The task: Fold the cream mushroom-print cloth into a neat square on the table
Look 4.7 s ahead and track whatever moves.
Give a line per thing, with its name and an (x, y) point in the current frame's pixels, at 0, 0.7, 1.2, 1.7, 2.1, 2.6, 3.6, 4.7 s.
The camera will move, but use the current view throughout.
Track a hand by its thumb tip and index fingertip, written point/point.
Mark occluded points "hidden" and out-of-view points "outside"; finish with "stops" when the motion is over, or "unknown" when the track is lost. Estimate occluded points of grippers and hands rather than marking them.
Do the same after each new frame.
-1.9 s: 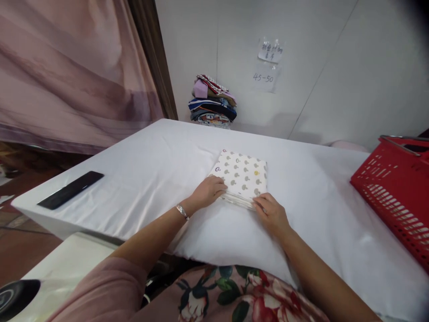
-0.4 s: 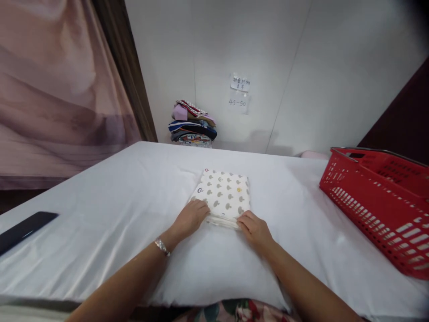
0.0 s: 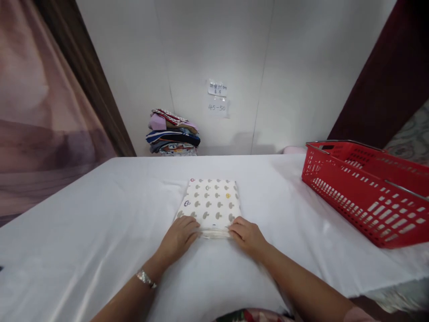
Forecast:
cream mushroom-print cloth: (210, 205) (213, 208) (221, 196) (215, 197) (215, 197) (215, 195) stops
left hand: (199, 232)/(201, 228) (199, 234)/(202, 228) (213, 219)/(214, 220) (213, 222)/(214, 221) (212, 220)/(212, 220) (210, 219)/(210, 220) (209, 217)/(212, 216) (210, 216)/(213, 215)
right hand: (233, 232)/(229, 236) (230, 186)/(234, 181) (231, 178)/(234, 171) (196, 187)/(197, 179) (195, 186)/(196, 179) (227, 197)/(229, 189) (243, 200)/(245, 204) (246, 212)/(245, 210)

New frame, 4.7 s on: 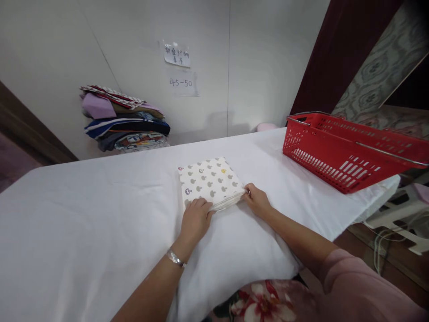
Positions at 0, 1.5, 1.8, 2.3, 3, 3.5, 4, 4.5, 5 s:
left hand: (212, 210)/(213, 208) (214, 206)/(214, 206) (213, 204)/(214, 204) (214, 210)/(213, 210) (207, 200)/(206, 209) (192, 187)/(189, 182) (201, 189)/(192, 181) stops
right hand: (246, 195)/(244, 193) (236, 197)/(232, 196) (238, 195)/(234, 195) (238, 203)/(233, 201) (218, 200)/(215, 189) (219, 173)/(218, 165) (210, 170)/(209, 161) (206, 186)/(204, 175) (212, 195)/(207, 186)

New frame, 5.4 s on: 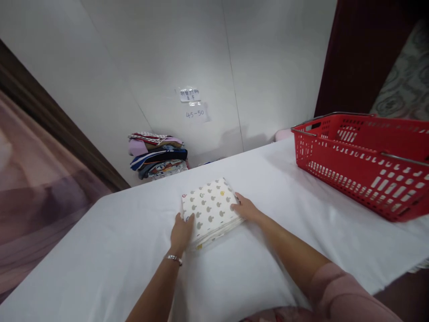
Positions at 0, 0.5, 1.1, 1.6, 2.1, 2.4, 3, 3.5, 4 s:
cream mushroom-print cloth: (210, 210) (198, 218) (196, 218) (215, 217) (211, 221) (214, 215) stops
right hand: (234, 205)/(234, 192) (214, 238)/(213, 212) (229, 198)/(226, 189) (246, 198)/(241, 196) (239, 211)/(230, 203) (208, 261)/(198, 245) (212, 267)/(199, 254) (212, 266)/(199, 255) (211, 266)/(198, 257)

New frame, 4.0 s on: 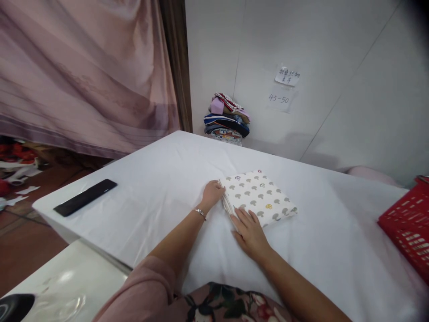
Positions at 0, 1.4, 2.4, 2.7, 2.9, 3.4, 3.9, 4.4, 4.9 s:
cream mushroom-print cloth: (257, 199) (257, 199) (256, 197) (257, 197) (257, 197) (255, 202) (253, 202) (254, 204) (252, 208)
left hand: (224, 187)/(223, 192) (223, 194)/(226, 193) (224, 195)/(225, 197) (226, 192)/(228, 179) (235, 191)/(234, 181) (235, 191)/(231, 182) (235, 191)/(231, 182) (236, 190)/(235, 181) (246, 213)/(245, 200)
right hand: (237, 230)/(230, 217) (236, 228)/(233, 213) (234, 234)/(229, 216) (232, 234)/(226, 215) (231, 236)/(225, 218) (245, 189)/(246, 178) (256, 184)/(258, 177) (273, 194)/(277, 192) (257, 224)/(259, 209)

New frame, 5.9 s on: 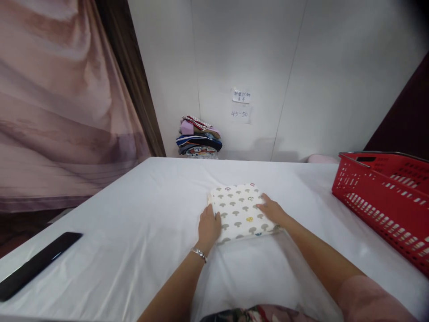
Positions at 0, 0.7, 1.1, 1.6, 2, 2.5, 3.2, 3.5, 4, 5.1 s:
cream mushroom-print cloth: (241, 212) (248, 210) (248, 209) (248, 209) (247, 211) (257, 200) stops
left hand: (218, 214)/(213, 205) (227, 220)/(221, 217) (223, 208)/(220, 215) (220, 201)/(214, 197) (221, 196)/(219, 192) (233, 207)/(231, 205) (246, 213)/(249, 211) (246, 210)/(249, 213) (246, 211)/(249, 213) (261, 215)/(262, 219)
right hand: (259, 203)/(263, 192) (250, 217)/(247, 208) (232, 243)/(228, 231) (256, 228)/(252, 216) (275, 213)/(278, 203) (271, 185)/(269, 181) (268, 216)/(264, 216) stops

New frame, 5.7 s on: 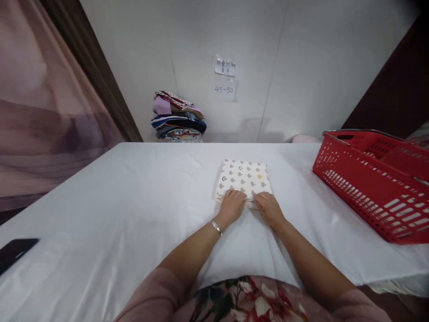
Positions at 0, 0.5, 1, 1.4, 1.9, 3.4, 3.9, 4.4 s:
cream mushroom-print cloth: (244, 182) (243, 183) (243, 183) (242, 183) (244, 184) (252, 193) (243, 195) (243, 194)
left hand: (245, 200)/(247, 200) (213, 198)/(215, 196) (218, 193)/(217, 196) (216, 194)/(215, 196) (217, 189)/(214, 186) (222, 177)/(223, 169) (213, 175)/(218, 172) (214, 180)/(212, 171)
right hand: (256, 200)/(252, 201) (254, 203)/(250, 200) (254, 204)/(248, 200) (254, 204)/(249, 201) (269, 190)/(271, 185) (256, 177)/(257, 171) (251, 181)/(252, 174) (248, 174)/(250, 165)

